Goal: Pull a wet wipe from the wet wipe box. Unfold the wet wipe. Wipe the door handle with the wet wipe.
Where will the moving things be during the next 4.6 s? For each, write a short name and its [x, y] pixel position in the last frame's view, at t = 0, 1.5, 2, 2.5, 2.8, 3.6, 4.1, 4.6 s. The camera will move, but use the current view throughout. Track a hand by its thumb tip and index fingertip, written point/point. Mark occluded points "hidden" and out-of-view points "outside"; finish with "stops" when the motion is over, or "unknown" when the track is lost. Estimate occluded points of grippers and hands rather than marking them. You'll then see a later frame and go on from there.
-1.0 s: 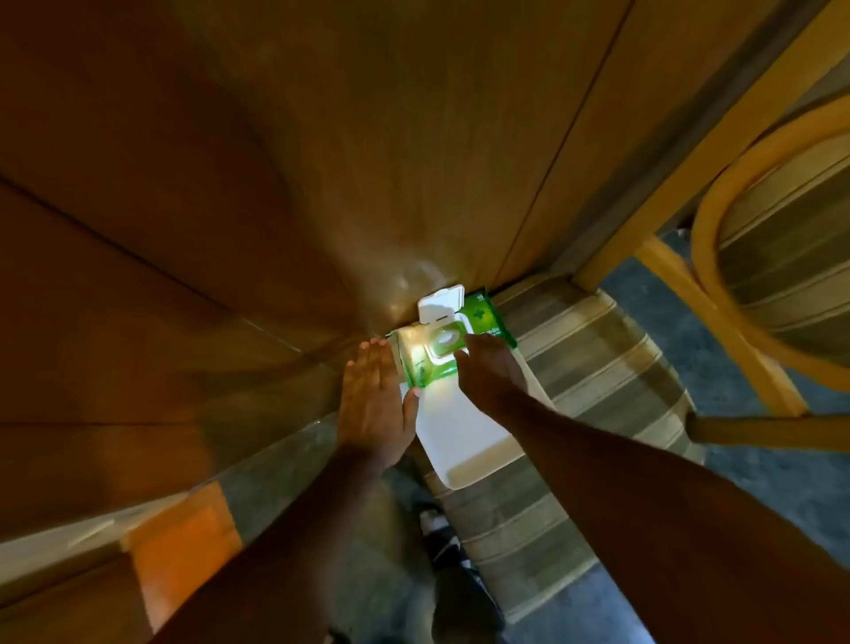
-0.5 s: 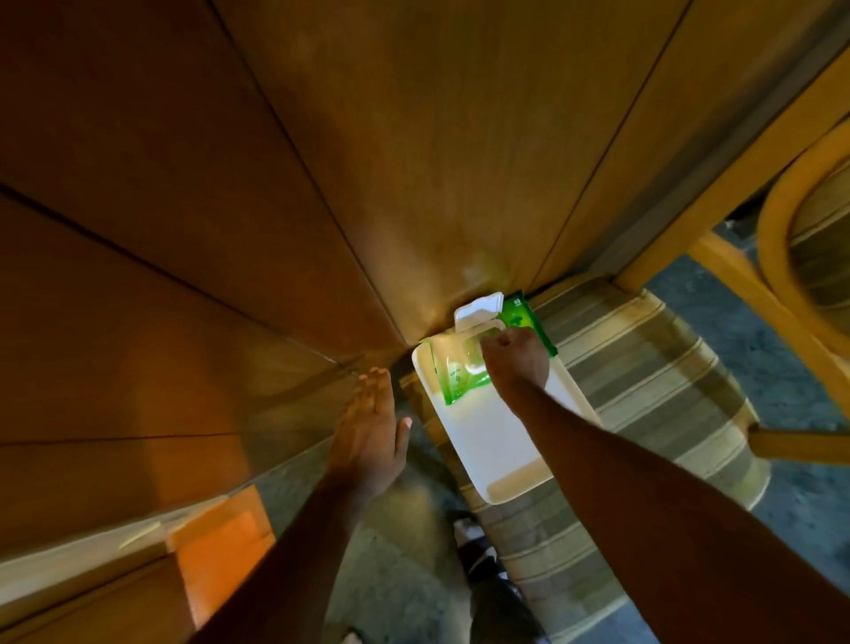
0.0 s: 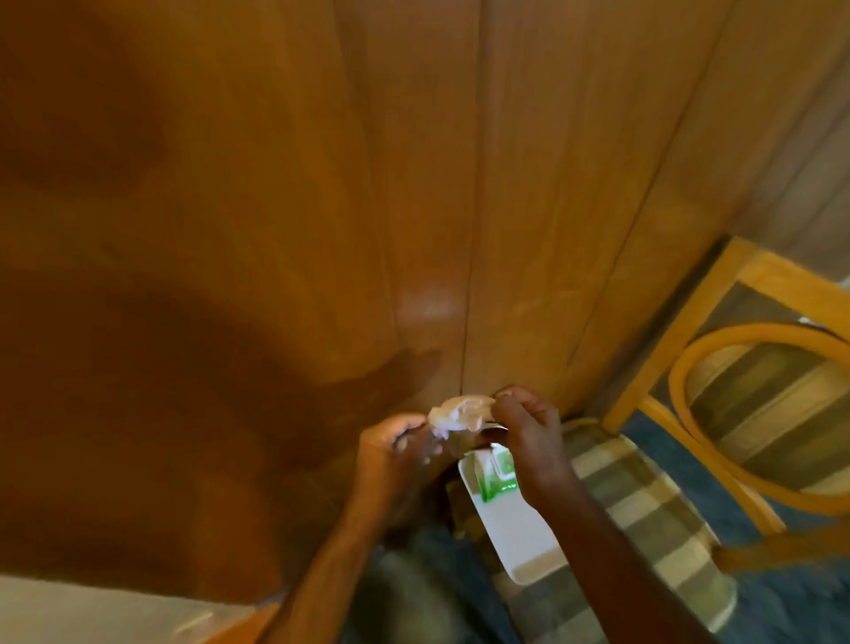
white wet wipe: [461, 414] hidden hidden outside outside outside outside outside
left hand: [441, 430]/[446, 435] outside unknown

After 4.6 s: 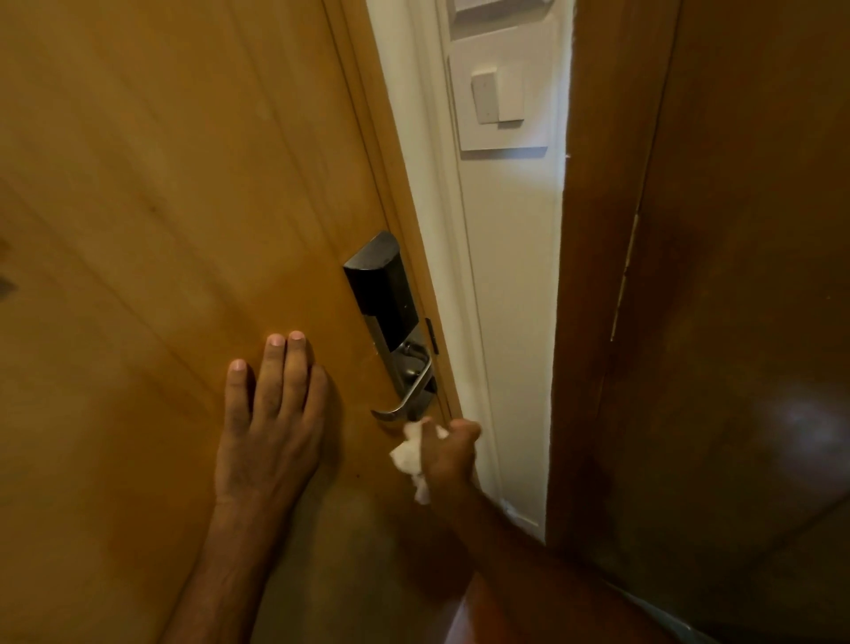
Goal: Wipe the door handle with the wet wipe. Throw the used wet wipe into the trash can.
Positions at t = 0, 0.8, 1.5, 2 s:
white wet wipe: [413, 455] outside outside hidden
left hand: [297, 393]/[292, 361] [849, 311]/outside outside outside
right hand: [427, 423]/[441, 427] outside outside outside

